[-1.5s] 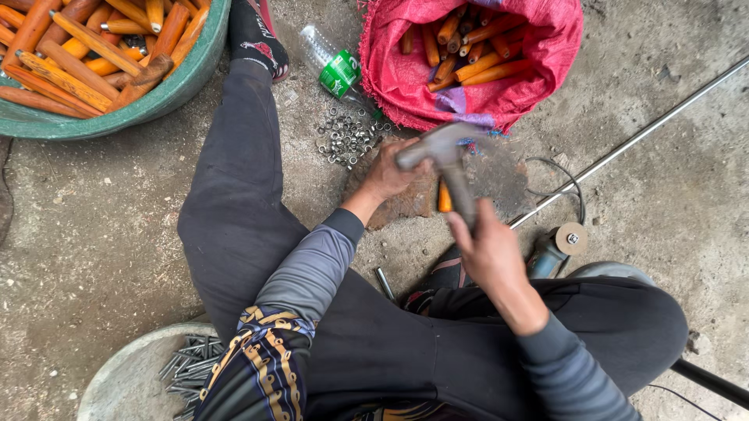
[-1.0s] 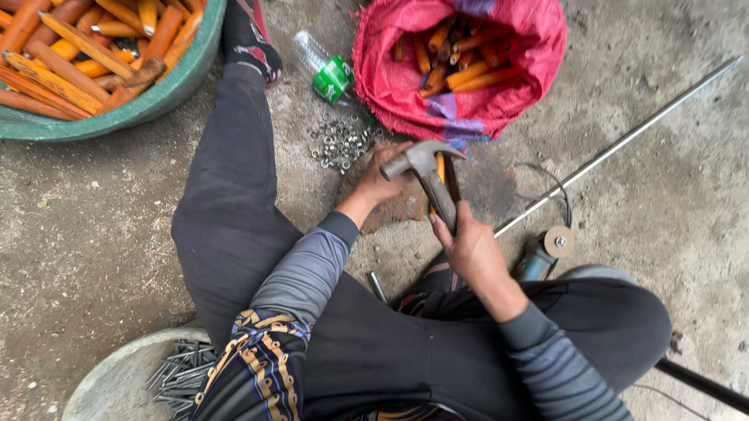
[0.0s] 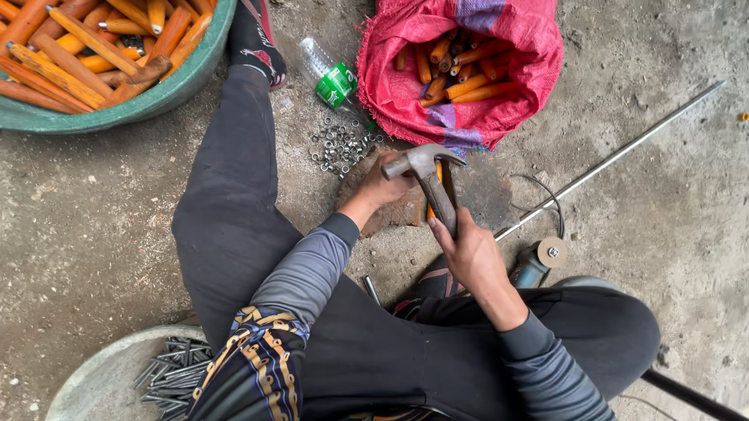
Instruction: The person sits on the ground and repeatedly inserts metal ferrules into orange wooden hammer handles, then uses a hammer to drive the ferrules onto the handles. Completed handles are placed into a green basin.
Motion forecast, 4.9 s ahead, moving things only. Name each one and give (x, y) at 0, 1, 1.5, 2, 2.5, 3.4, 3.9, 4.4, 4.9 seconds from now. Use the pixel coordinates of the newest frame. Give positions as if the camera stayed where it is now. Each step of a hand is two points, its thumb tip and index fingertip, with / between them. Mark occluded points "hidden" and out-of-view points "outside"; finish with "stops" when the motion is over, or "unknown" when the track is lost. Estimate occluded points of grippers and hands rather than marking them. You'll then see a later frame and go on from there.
claw hammer: (439, 199) (467, 195) (438, 225) (419, 211) (420, 213) (420, 213) (420, 213) (420, 213) (419, 188)
brownish-orange wooden handle: hidden (406, 167) (293, 107) (140, 12) stops
light orange wooden handle: (486, 92) (486, 92) (486, 92) (486, 92) (486, 92) (493, 124) (465, 185) (460, 189) (393, 118)
small metal ferrule: hidden hidden hidden hidden hidden hidden (467, 149) (463, 158) (396, 107)
left hand: (423, 178)/(427, 165) (422, 151)/(416, 136) (249, 70)/(284, 79) (344, 140)/(340, 136) (350, 153)/(348, 147) (358, 132)/(349, 122) (458, 151)/(463, 138) (459, 169)/(461, 146) (419, 117)/(406, 123)
right hand: (431, 220)/(455, 222) (460, 205)/(454, 219) (432, 228)/(441, 247) (413, 229)/(432, 230) (469, 119)/(471, 121) (502, 96)/(498, 98) (455, 192)/(457, 174) (447, 193)/(454, 179) (411, 201)/(432, 185)

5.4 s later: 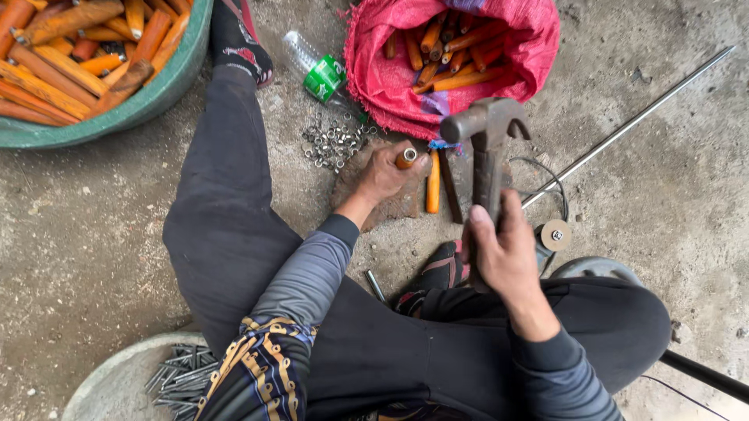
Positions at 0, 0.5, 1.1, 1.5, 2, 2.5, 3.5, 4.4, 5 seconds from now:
claw hammer: (486, 181) (452, 188) (453, 191) (457, 193) (461, 188) (443, 192) (430, 202) (480, 184) (460, 188)
light orange wooden handle: (405, 160) (408, 164) (404, 147) (401, 134) (409, 160) hidden hidden (398, 171) (413, 158)
small metal ferrule: (410, 154) (413, 158) (408, 139) (404, 125) (414, 157) hidden hidden (407, 125) (417, 151)
left hand: (424, 162)/(409, 168) (427, 165)/(421, 160) (427, 170)/(423, 166) (425, 151)/(407, 126) (428, 170)/(423, 155) (423, 169)/(423, 150) (426, 180)/(428, 157) (421, 149)/(418, 124) (428, 166)/(429, 143)
right hand: (473, 213)/(482, 212) (448, 219)/(464, 215) (441, 213)/(462, 209) (447, 214)/(460, 223) (450, 216)/(464, 222) (437, 218)/(455, 225) (422, 219)/(448, 218) (470, 195)/(466, 207) (448, 205)/(457, 218)

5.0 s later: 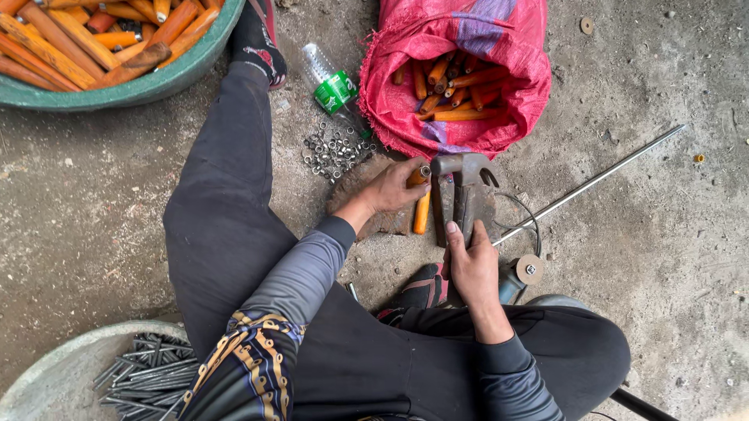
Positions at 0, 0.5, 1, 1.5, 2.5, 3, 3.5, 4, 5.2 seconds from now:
claw hammer: (463, 208) (457, 207) (435, 206) (456, 209) (400, 224) stops
light orange wooden handle: (418, 178) (414, 175) (409, 171) (405, 168) (255, 87) (161, 37) stops
small metal ferrule: (425, 171) (424, 157) (424, 142) (423, 127) (232, 91) (119, 70) stops
left hand: (430, 187)/(433, 166) (429, 182)/(423, 176) (429, 183)/(432, 166) (429, 159)/(417, 139) (217, 69)/(220, 68) (336, 174)/(341, 161) (334, 166)/(335, 155) (343, 128)/(337, 137) (360, 123)/(362, 129)
right hand: (450, 223)/(456, 237) (439, 224)/(455, 232) (430, 222)/(453, 223) (446, 212)/(444, 226) (399, 236)/(410, 227) (444, 157)/(450, 159) (458, 116)/(455, 107) (461, 132)/(461, 123) (531, 123)/(527, 125)

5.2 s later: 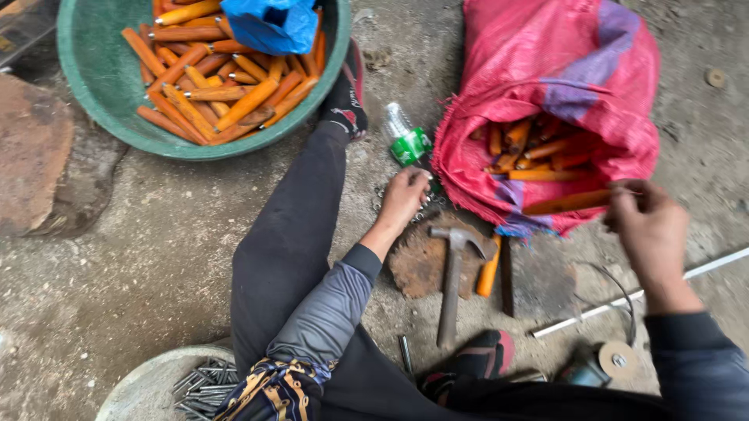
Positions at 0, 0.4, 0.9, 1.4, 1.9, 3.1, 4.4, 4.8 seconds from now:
claw hammer: (452, 278) (452, 278) (452, 278) (452, 278) (452, 278) (485, 288) (508, 290) (530, 299)
reddish-orange wooden handle: (570, 202) (489, 349) (500, 319) (510, 323) (465, 263) hidden (475, 235) (480, 234)
small metal ferrule: hidden (472, 222) (486, 265) (490, 269) (469, 234) hidden hidden (487, 231)
left hand: (426, 175)/(428, 179) (466, 220)/(474, 223) (482, 260)/(489, 262) (488, 263)/(491, 264) (468, 248)/(474, 227) (471, 244)/(475, 222) (501, 253)/(487, 226) (502, 249)/(489, 243)
right hand: (624, 195)/(620, 195) (468, 306)/(473, 297) (480, 289)/(489, 283) (484, 289)/(513, 253) (472, 281)/(503, 242) (476, 296)/(500, 302) (495, 299)/(510, 310) (513, 310)/(525, 320)

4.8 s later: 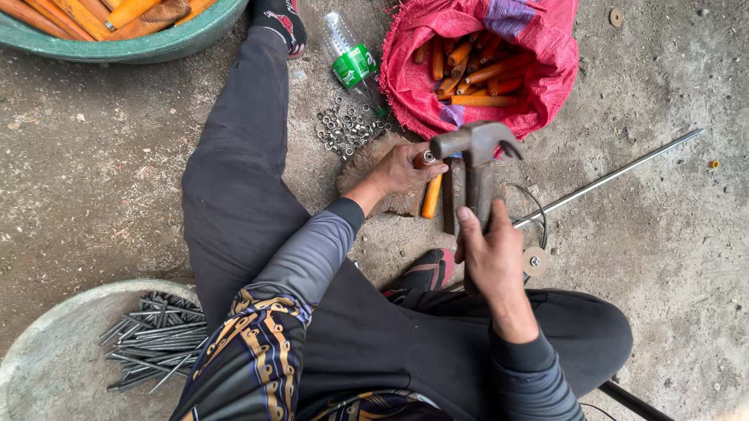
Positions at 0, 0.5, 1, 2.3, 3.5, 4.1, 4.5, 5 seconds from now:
claw hammer: (479, 193) (450, 196) (448, 199) (489, 200) (509, 193) (489, 196) (489, 189) (483, 193)
reddish-orange wooden handle: (423, 160) hidden hidden (440, 146) (433, 160) (431, 163) (433, 161) (411, 162)
small metal ferrule: (428, 157) hidden hidden (448, 137) (443, 156) (441, 159) (443, 159) (436, 127)
left hand: (443, 172)/(430, 169) (442, 175)/(447, 155) (440, 174)/(443, 160) (449, 154)/(448, 148) (448, 169)/(437, 166) (446, 172)/(438, 162) (443, 173)/(439, 167) (444, 157)/(436, 134)
right hand: (462, 211)/(471, 222) (439, 211)/(462, 213) (437, 209)/(457, 213) (479, 203)/(470, 219) (489, 212)/(496, 217) (469, 206)/(489, 214) (473, 207)/(483, 220) (469, 202)/(468, 212)

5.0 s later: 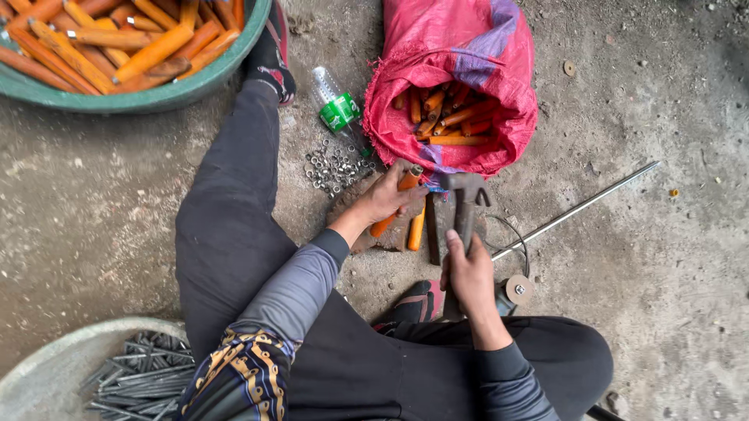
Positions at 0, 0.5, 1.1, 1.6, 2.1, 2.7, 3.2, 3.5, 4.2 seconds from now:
claw hammer: (462, 228) (471, 229) (456, 232) (494, 235) (487, 227) (488, 229) (461, 231) (445, 246) (435, 226)
reddish-orange wooden handle: (396, 202) (406, 203) (414, 204) (417, 201) (418, 197) (418, 202) (415, 198) (406, 190) (394, 182)
small metal ferrule: (417, 171) (429, 160) (419, 202) (423, 198) (424, 194) (425, 200) (427, 195) (422, 146) (408, 145)
left hand: (426, 197)/(417, 177) (423, 170)/(433, 176) (431, 212)/(422, 209) (429, 211)/(421, 208) (430, 207)/(420, 207) (430, 211)/(418, 208) (427, 212)/(426, 196) (427, 182)/(418, 168) (416, 167)/(408, 163)
right hand: (451, 237)/(451, 247) (466, 230)/(461, 247) (446, 244)/(452, 255) (474, 249)/(483, 251) (461, 242)/(471, 249) (463, 244)/(473, 252) (450, 241)/(453, 249) (442, 238)/(437, 258) (427, 231)/(429, 247)

